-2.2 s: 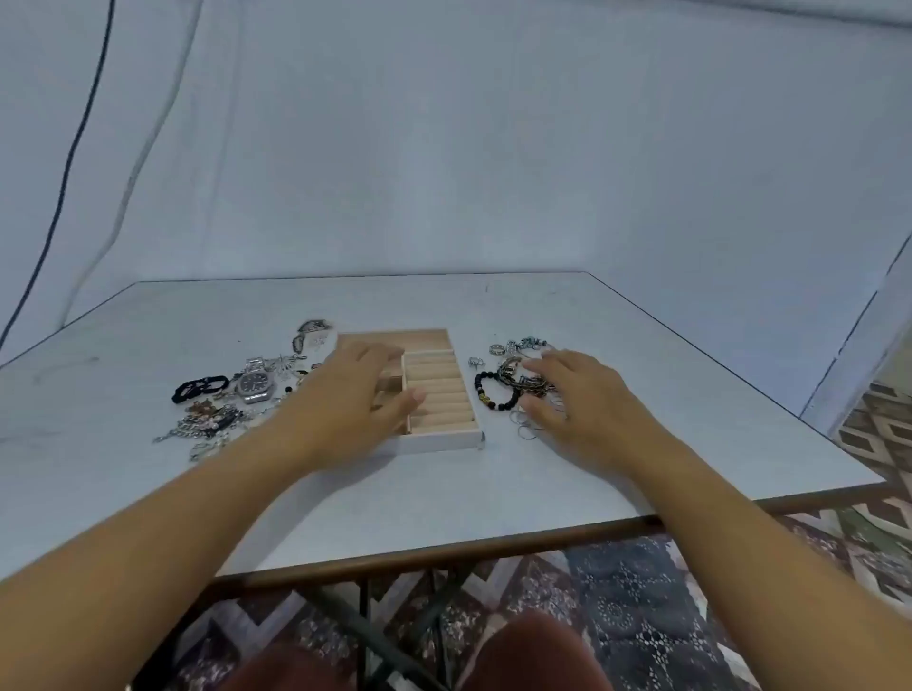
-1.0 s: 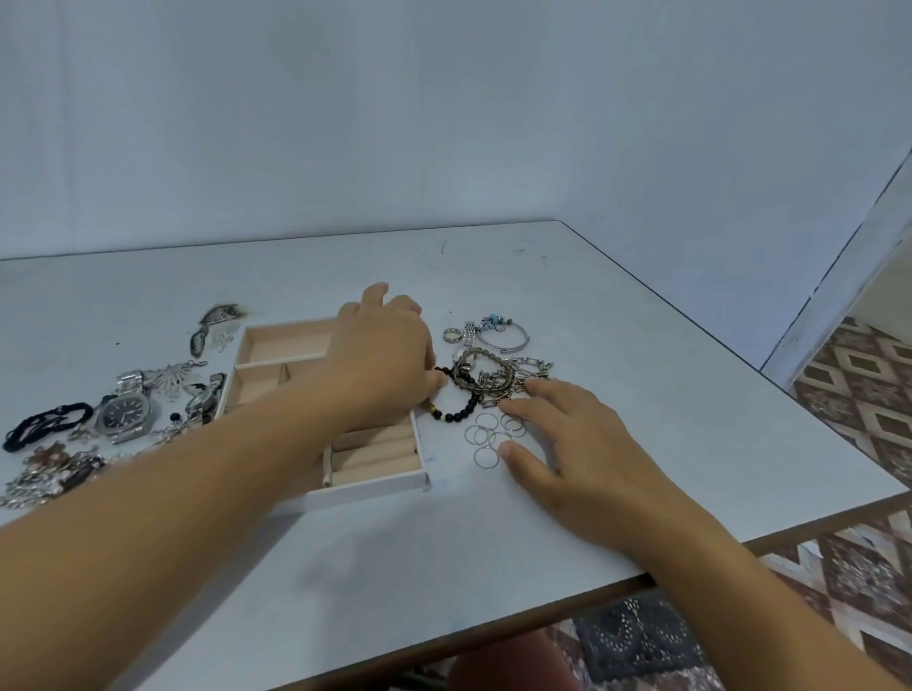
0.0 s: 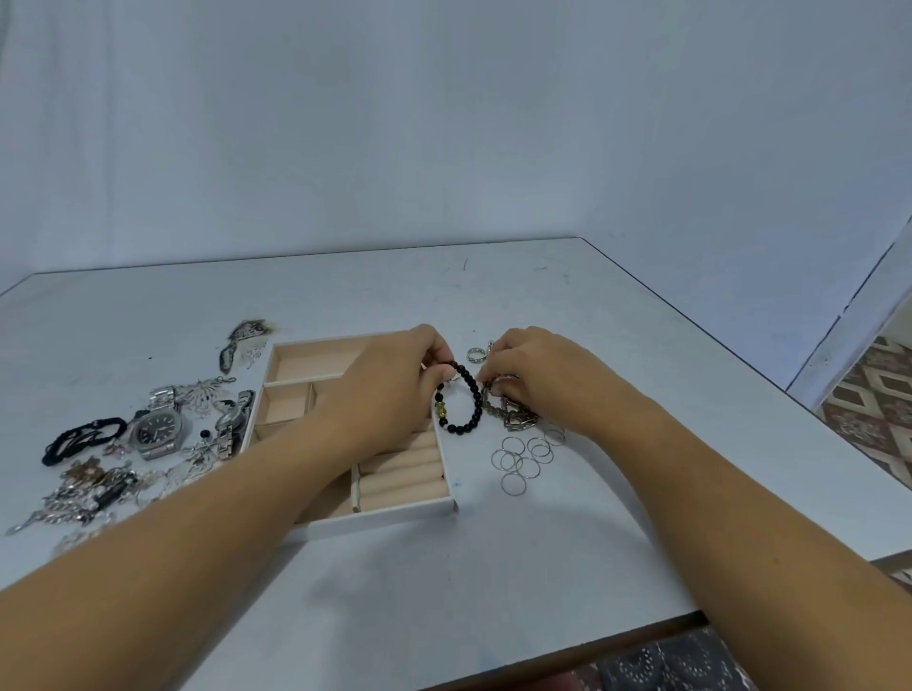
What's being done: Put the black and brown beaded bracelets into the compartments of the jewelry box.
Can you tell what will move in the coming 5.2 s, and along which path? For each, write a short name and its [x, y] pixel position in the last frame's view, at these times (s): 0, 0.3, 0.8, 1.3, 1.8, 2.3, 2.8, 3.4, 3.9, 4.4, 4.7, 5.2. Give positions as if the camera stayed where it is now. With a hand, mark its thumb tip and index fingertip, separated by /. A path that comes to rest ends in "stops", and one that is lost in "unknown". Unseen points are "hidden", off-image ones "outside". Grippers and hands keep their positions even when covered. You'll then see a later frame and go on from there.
black beaded bracelet: [459, 398] [447, 373] [252, 323] [257, 380] [286, 394] [290, 401] [290, 407] stops
brown beaded bracelet: [497, 399] [487, 371] [329, 326] [336, 341] [331, 344] [322, 353] [309, 363] [309, 391] [314, 390] [319, 396] [314, 402] [324, 401]
left hand: [448, 362]/[450, 363] [436, 341]/[440, 340] [236, 281]/[238, 278] [238, 346]/[238, 342] [284, 380]/[276, 385] [288, 380]/[315, 360] [281, 391]/[302, 377] [273, 408]/[286, 360] [273, 408]/[287, 359] [273, 408]/[286, 359] [273, 408]/[287, 359] [287, 403]/[293, 356]
right hand: [492, 384]/[474, 375] [485, 348]/[478, 343] [341, 287]/[331, 280] [346, 311]/[335, 301] [339, 315]/[331, 303] [329, 318]/[323, 306] [315, 329]/[308, 318] [315, 372]/[306, 372] [325, 373]/[312, 366] [316, 374]/[311, 365] [314, 393]/[320, 387] [357, 358]/[362, 350]

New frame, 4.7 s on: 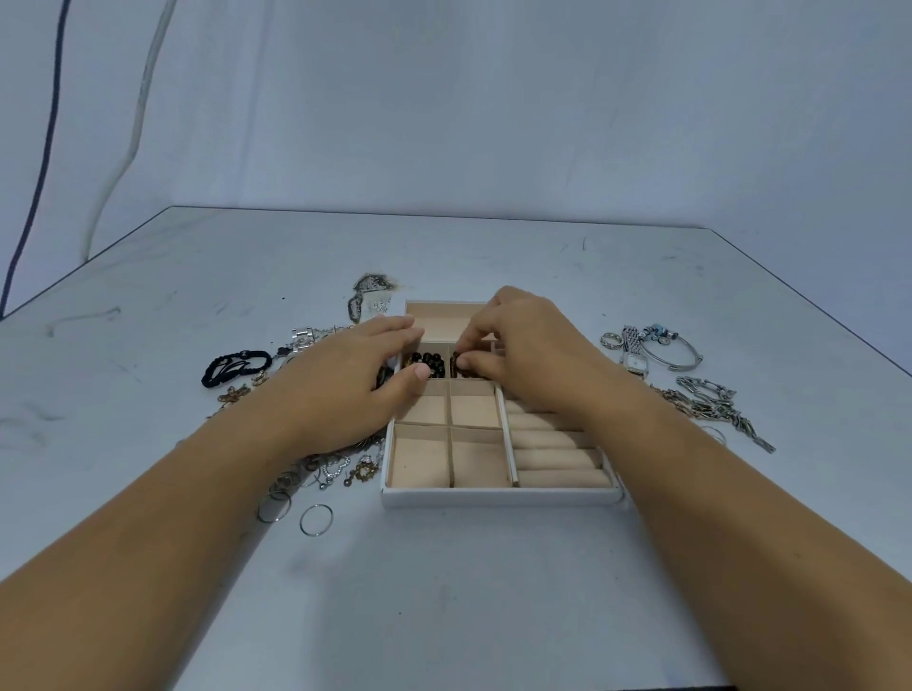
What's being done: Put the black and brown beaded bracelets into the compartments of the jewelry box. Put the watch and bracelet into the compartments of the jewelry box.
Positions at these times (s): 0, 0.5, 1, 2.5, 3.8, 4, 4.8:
square-faced silver watch: [633, 358] [633, 358] [633, 358] [643, 365] [774, 342] [767, 345] [703, 323]
silver bracelet with turquoise charms: [670, 346] [670, 346] [670, 346] [670, 346] [670, 346] [684, 347] [621, 282]
left hand: [429, 364]/[430, 316] [446, 362]/[440, 314] [566, 397]/[548, 332] [566, 408]/[544, 341] [665, 316]/[652, 305] [683, 320]/[660, 329] [602, 265]/[618, 256]
right hand: [456, 355]/[460, 350] [507, 326]/[509, 317] [629, 323]/[621, 319] [616, 348]/[629, 331] [757, 310]/[766, 296] [750, 312]/[756, 298] [684, 289]/[692, 268]

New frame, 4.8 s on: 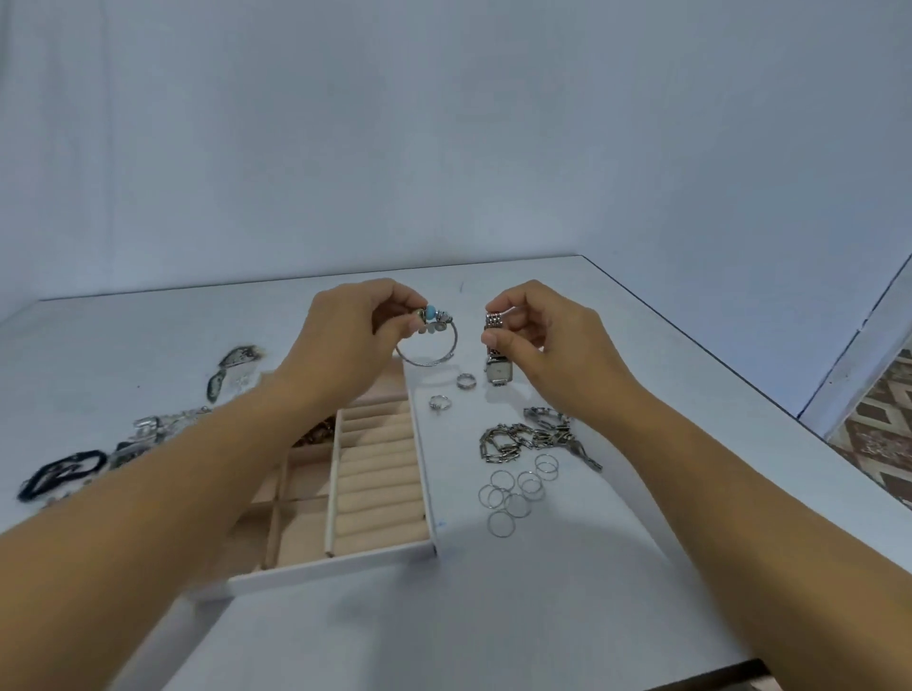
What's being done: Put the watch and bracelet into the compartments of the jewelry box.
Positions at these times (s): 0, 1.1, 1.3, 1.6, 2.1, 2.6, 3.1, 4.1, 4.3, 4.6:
square-faced silver watch: [499, 365] [352, 369] [354, 369] [353, 373] [308, 380] [273, 388] [284, 390] hidden hidden hidden
silver bracelet with turquoise charms: [429, 335] [288, 381] [295, 385] [301, 389] [274, 390] stops
left hand: [419, 320]/[428, 310] [272, 357]/[290, 354] [283, 368]/[297, 368] [288, 379]/[300, 380] [175, 428]/[195, 390] [164, 502]/[195, 439] [164, 501]/[197, 438] [116, 470]/[140, 413] [114, 461]/[138, 410] [122, 466]/[144, 414]
right hand: [486, 333]/[489, 314] [338, 342]/[339, 323] [340, 341]/[341, 323] [338, 344]/[339, 326] [288, 348]/[288, 330] [253, 354]/[258, 340] [260, 371]/[268, 358] [173, 435]/[223, 422] [176, 456]/[221, 420] [175, 465]/[194, 421]

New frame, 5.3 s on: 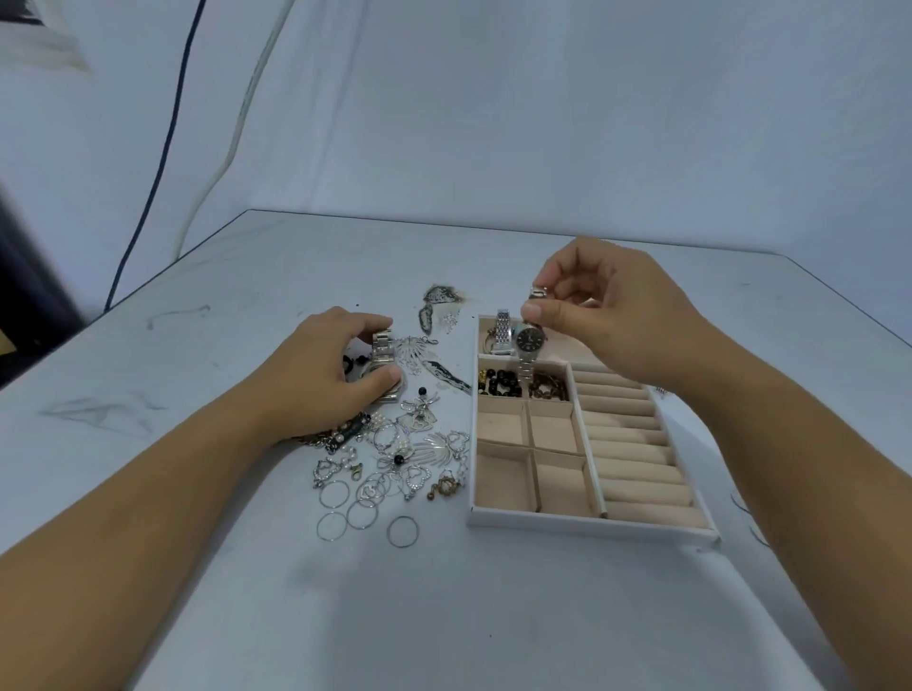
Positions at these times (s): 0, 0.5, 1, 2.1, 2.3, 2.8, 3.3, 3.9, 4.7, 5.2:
small round-faced metal watch: [530, 339] [540, 365] [537, 366] [537, 376] [538, 368] [545, 347] [537, 355] [538, 359] [618, 325] [639, 322]
large silver watch with black dial: [385, 376] [388, 382] [394, 370] [391, 373] [395, 372] [391, 376] [389, 364] [404, 362] [515, 343] [555, 339]
left hand: [401, 366]/[396, 315] [382, 342]/[388, 332] [387, 312]/[394, 298] [387, 322]/[400, 292] [386, 312]/[401, 289] [380, 315]/[394, 289] [383, 313]/[409, 299] [368, 313]/[378, 286] [506, 280]/[532, 257] [552, 282]/[581, 271]
right hand: [516, 308]/[536, 292] [526, 338]/[541, 320] [525, 337]/[540, 321] [524, 346]/[537, 329] [531, 328]/[542, 321] [535, 308]/[544, 305] [528, 315]/[537, 307] [527, 318]/[537, 309] [612, 286]/[623, 275] [630, 286]/[640, 274]

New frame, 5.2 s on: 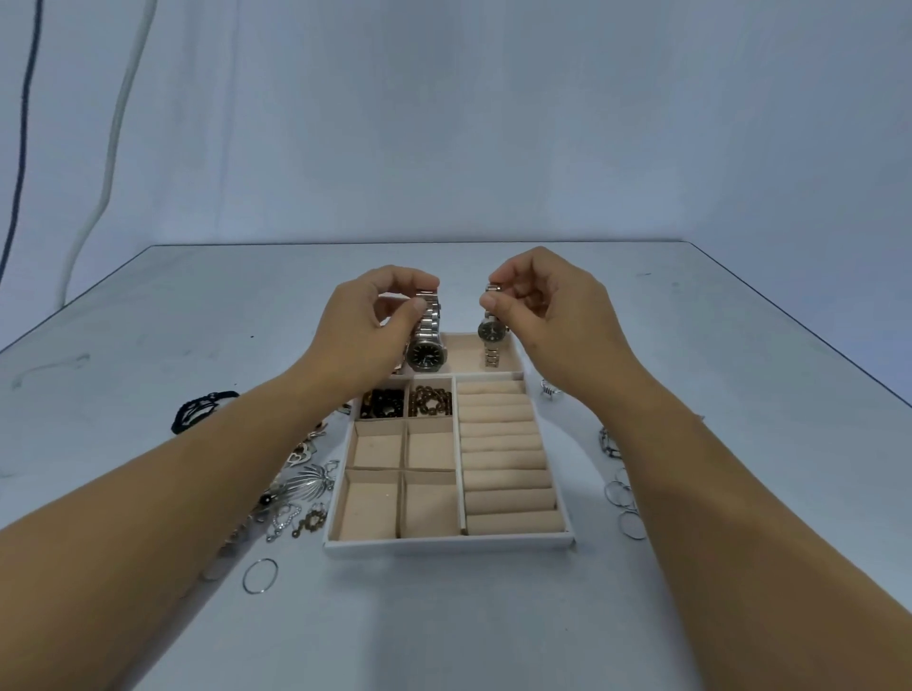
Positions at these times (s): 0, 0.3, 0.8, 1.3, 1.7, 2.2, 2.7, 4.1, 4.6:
small round-faced metal watch: [492, 331] [488, 331] [490, 334] [485, 332] [501, 328] [516, 322] [496, 329] [475, 354] [476, 355]
large silver watch with black dial: [426, 355] [425, 358] [429, 356] [446, 356] [456, 359] [448, 363] [421, 355] [449, 356] [449, 356]
left hand: [420, 298]/[440, 285] [421, 306]/[437, 295] [423, 327]/[431, 321] [397, 404]/[397, 349] [467, 329]/[456, 325] [471, 331]/[462, 331] [417, 321]/[418, 324] [382, 414]/[391, 360] [379, 418]/[390, 360]
right hand: [485, 296]/[491, 283] [481, 295]/[487, 282] [482, 298]/[488, 286] [481, 296]/[488, 283] [497, 291]/[504, 281] [511, 285]/[520, 276] [493, 292]/[499, 281] [473, 321]/[480, 317] [474, 330]/[470, 324]

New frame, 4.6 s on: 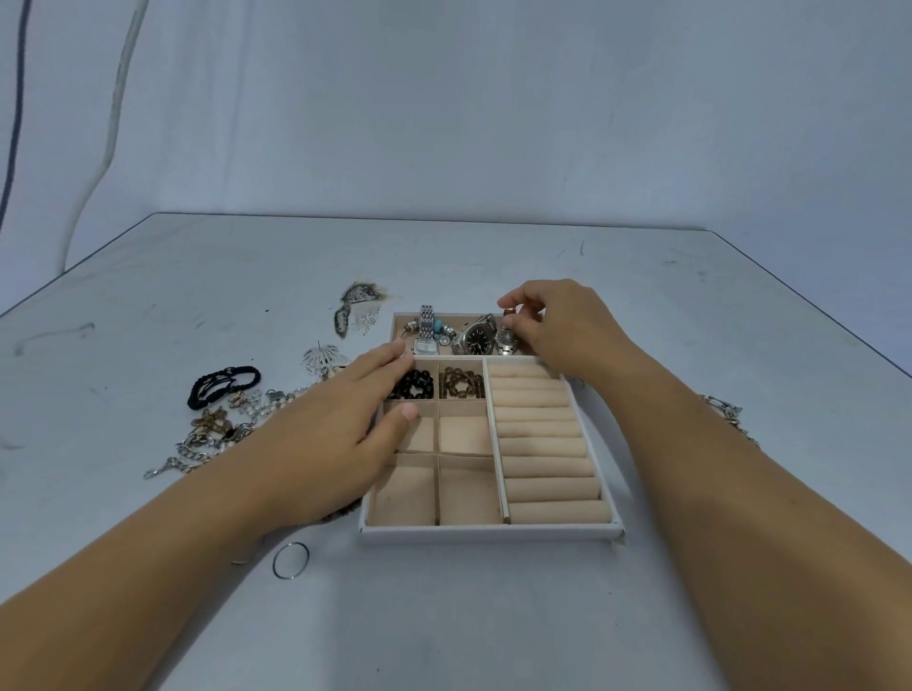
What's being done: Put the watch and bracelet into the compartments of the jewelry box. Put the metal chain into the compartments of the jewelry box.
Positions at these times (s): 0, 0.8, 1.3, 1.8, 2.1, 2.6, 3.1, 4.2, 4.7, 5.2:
metal link chain: [652, 431] [652, 431] [652, 431] [719, 421] [723, 401] [761, 358] [694, 353] [701, 313] [637, 266] [571, 318]
left hand: [415, 399]/[423, 339] [562, 394]/[555, 328] [693, 412]/[674, 403] [663, 370]/[671, 378] [697, 328]/[710, 324] [771, 268]/[775, 239] [596, 317]/[612, 314] [669, 345]/[659, 356] [586, 270]/[572, 278] [562, 291]/[567, 277]
right hand: [505, 311]/[499, 305] [705, 353]/[690, 342] [762, 417]/[738, 405] [757, 418]/[737, 407] [754, 402]/[721, 384] [690, 387]/[691, 386] [741, 368]/[741, 381] [724, 264]/[728, 273] [670, 270]/[677, 279] [557, 366]/[564, 367]

